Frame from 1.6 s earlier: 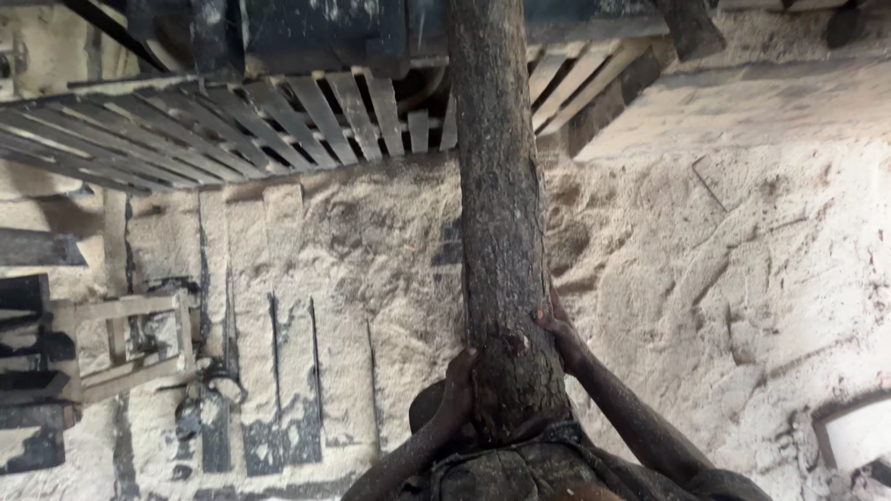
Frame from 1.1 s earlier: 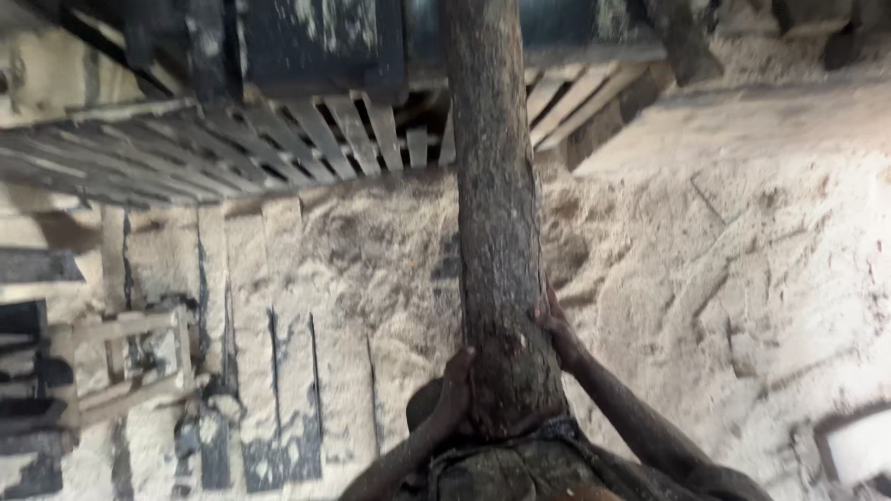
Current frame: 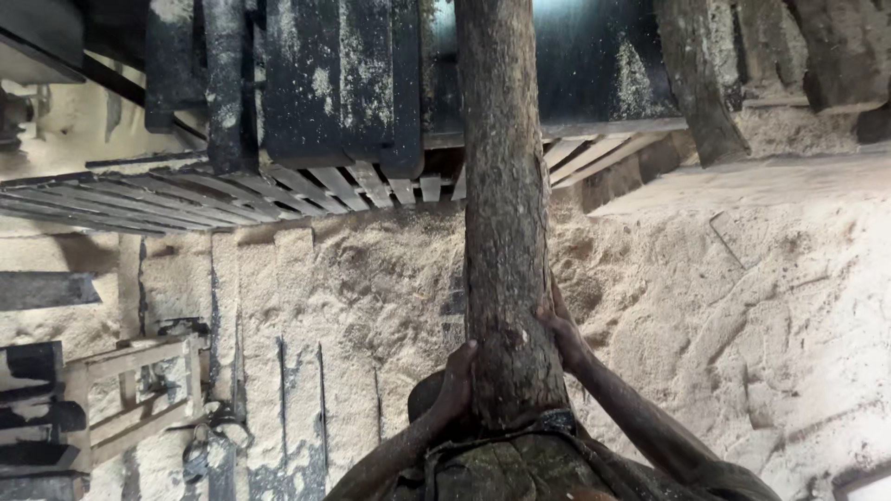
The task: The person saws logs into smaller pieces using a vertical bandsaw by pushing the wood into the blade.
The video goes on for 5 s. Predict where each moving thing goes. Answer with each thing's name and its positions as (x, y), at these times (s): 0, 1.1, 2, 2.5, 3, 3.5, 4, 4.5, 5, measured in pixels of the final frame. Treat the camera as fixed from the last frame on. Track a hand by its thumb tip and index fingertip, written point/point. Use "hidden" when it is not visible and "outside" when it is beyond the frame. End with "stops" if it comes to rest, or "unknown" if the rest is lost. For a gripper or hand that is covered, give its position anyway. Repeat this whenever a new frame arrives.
thick bark-covered log: (507, 212) (483, 119) (472, 13) outside outside outside outside outside outside
left hand: (471, 344)/(489, 344) (484, 273)/(443, 227) (473, 134)/(441, 99) (474, 61)/(438, 45) (420, 9)/(405, 6) (430, 48)/(415, 41) (433, 51)/(406, 36) (456, 68)/(418, 46) (473, 127)/(439, 102)
right hand: (539, 311)/(548, 277) (511, 292)/(538, 223) (495, 162)/(517, 116) (503, 89)/(505, 57) outside outside outside outside outside

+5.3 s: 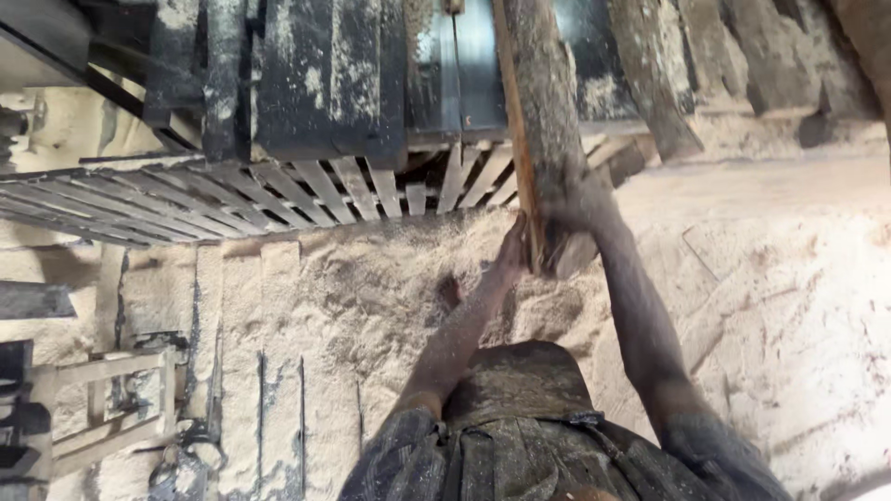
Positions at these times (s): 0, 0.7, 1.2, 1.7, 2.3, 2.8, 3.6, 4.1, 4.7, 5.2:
thick bark-covered log: (543, 132) (551, 338) (532, 345) (528, 319) (500, 289) (467, 226) (443, 127) (434, 73) (430, 21) outside
left hand: (519, 215)/(541, 224) (502, 466)/(526, 461) (502, 494)/(527, 485) (494, 466)/(527, 473) (463, 437)/(493, 437) (426, 366)/(458, 362) (433, 302)/(404, 230) (426, 229)/(396, 165) (412, 80)/(403, 34) outside
right hand: (540, 207)/(569, 154) (574, 380)/(552, 364) (561, 409)/(549, 376) (550, 374)/(539, 348) (515, 337)/(540, 314) (474, 263)/(486, 240) (454, 233)/(483, 192) (452, 203)/(478, 158) (448, 68)/(477, 59) (654, 106)/(705, 82)

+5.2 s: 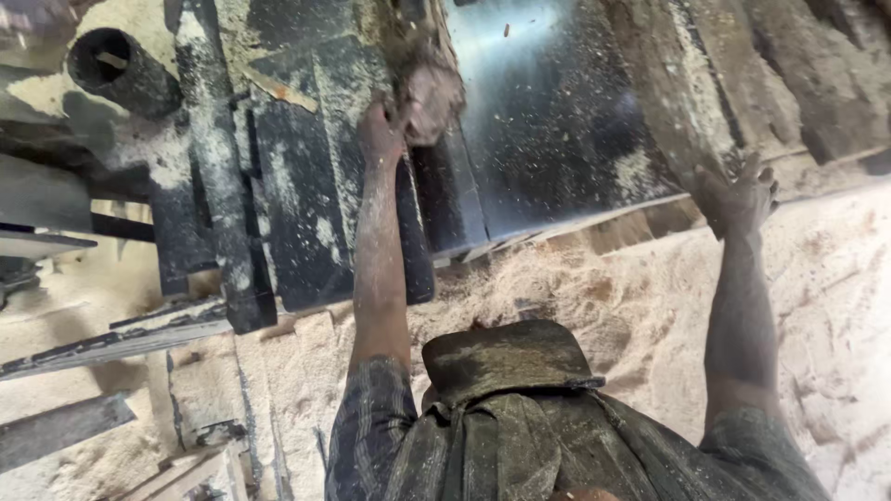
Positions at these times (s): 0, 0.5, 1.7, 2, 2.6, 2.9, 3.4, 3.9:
thin curved bark-covered wood piece: (675, 104) (645, 130) (581, 325) (560, 299) (511, 202) (491, 176) (478, 90) (506, 110)
long dark spacer block: (409, 209) (409, 209) (409, 209) (409, 209) (409, 209) (409, 209) (398, 174) (421, 183)
left hand: (413, 106)/(393, 92) (443, 269)/(384, 241) outside/(598, 455) outside/(581, 433) (574, 387)/(533, 326) (552, 342)/(512, 284) (471, 220)/(418, 203) (468, 290)/(427, 268)
right hand: (691, 170)/(745, 137) (643, 240)/(671, 172) outside/(645, 446) outside/(622, 425) (547, 372)/(563, 311) (526, 326)/(539, 270) (490, 144)/(500, 119) (528, 148)/(532, 118)

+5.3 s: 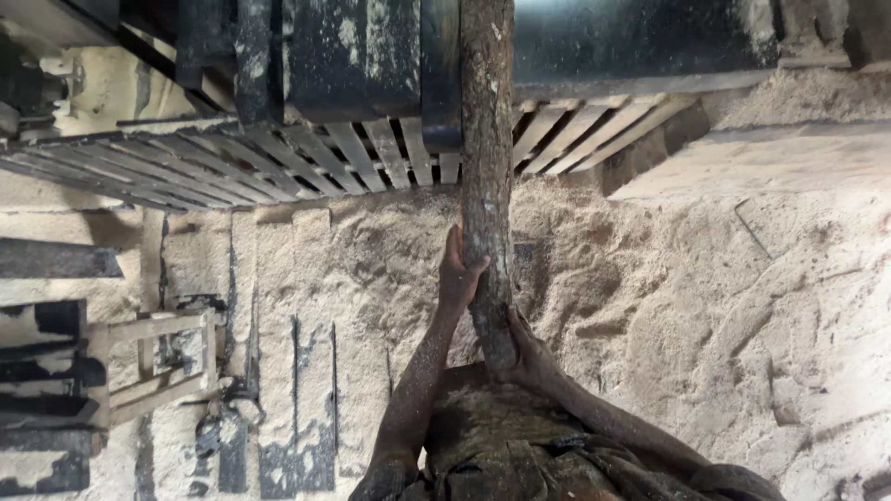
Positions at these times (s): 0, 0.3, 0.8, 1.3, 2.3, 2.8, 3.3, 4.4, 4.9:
thin curved bark-covered wood piece: (486, 181) (463, 118) (446, 48) outside hidden hidden hidden hidden hidden
left hand: (488, 258)/(456, 227) (464, 175)/(427, 144) (415, 110)/(392, 85) (385, 66)/(360, 53) (236, 68)/(221, 44) (233, 69)/(225, 51) (232, 79)/(217, 56) (230, 71)/(221, 50) (215, 63)/(216, 46)
right hand: (489, 376)/(515, 303) (470, 318)/(490, 243) (472, 236)/(467, 155) (468, 131)/(459, 59) outside outside outside outside outside

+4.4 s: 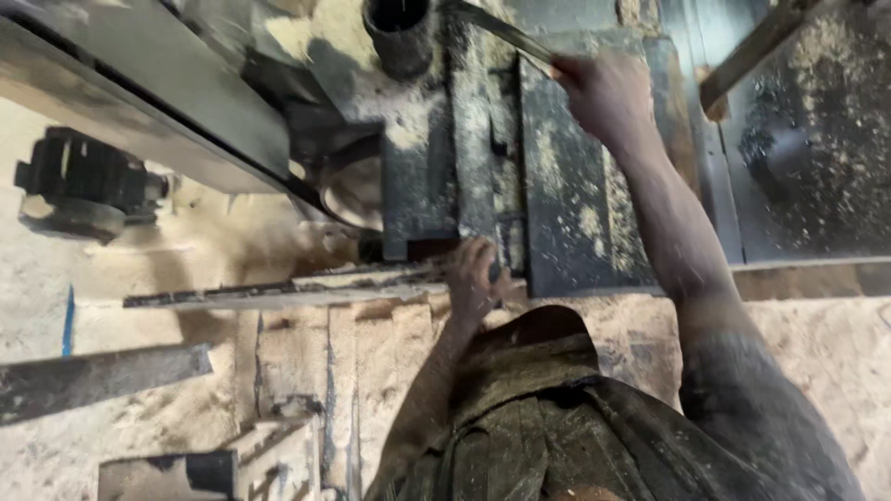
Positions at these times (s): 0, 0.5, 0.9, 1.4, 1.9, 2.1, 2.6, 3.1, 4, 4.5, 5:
thin oiling stick: (504, 33) (464, 66) (442, 84) (690, 95) (708, 109) (708, 111) (707, 114) (696, 109) outside outside hidden
flat dark metal scraper: hidden hidden hidden hidden (387, 142) (331, 144) (359, 147) (350, 159) (331, 181) (339, 146) (351, 94)
left hand: (502, 265)/(489, 242) (501, 266)/(491, 242) (490, 249)/(478, 232) (429, 178)/(409, 172) (400, 183)/(394, 174) (359, 169)/(366, 182) (356, 165)/(362, 167) (371, 159)/(379, 163) (337, 191)/(343, 196) outside outside
right hand: (560, 75)/(556, 60) (442, 47)/(444, 43) (452, 109)/(452, 116) (652, 153)/(655, 139) (719, 158)/(722, 147) (710, 160)/(712, 149) (716, 165)/(716, 153) (714, 152)/(718, 142) outside (505, 151)/(522, 99) (561, 217)/(586, 181)

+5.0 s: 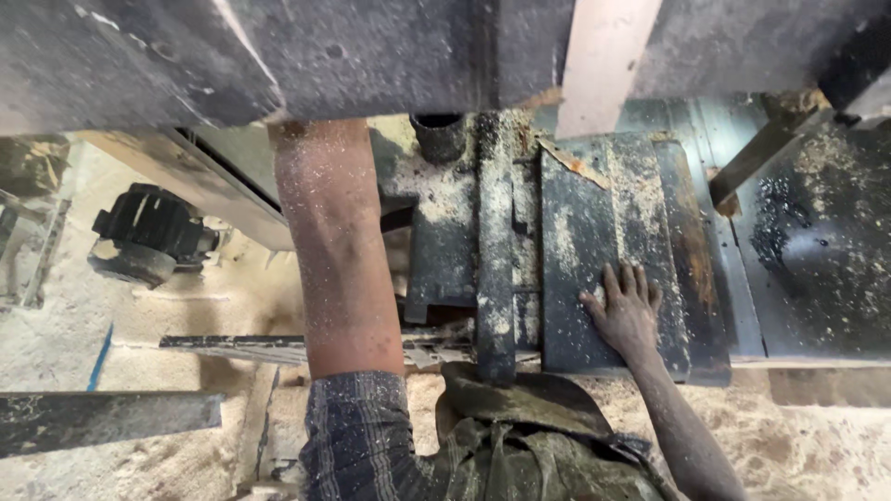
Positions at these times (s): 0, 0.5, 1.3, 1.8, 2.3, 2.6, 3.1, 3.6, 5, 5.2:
long dark spacer block: (693, 257) (693, 257) (693, 257) (803, 287) (806, 334) (853, 371) (679, 261) outside stops
flat dark metal scraper: (400, 171) (429, 109) (442, 248) hidden hidden hidden hidden hidden hidden hidden
small pale wood sliver: (574, 164) (574, 164) (673, 436) hidden hidden hidden hidden hidden hidden hidden
left hand: (365, 55)/(368, 51) (431, 113)/(413, 82) (456, 282)/(438, 262) (687, 363)/(682, 371) (685, 418)/(683, 404) (722, 446)/(699, 413) (563, 328)/(530, 311) (831, 400)/(821, 366) (881, 413)/outside (888, 401)/outside
right hand: (583, 295)/(609, 264) (564, 191)/(594, 168) (688, 455)/(679, 454) outside outside outside outside outside outside outside

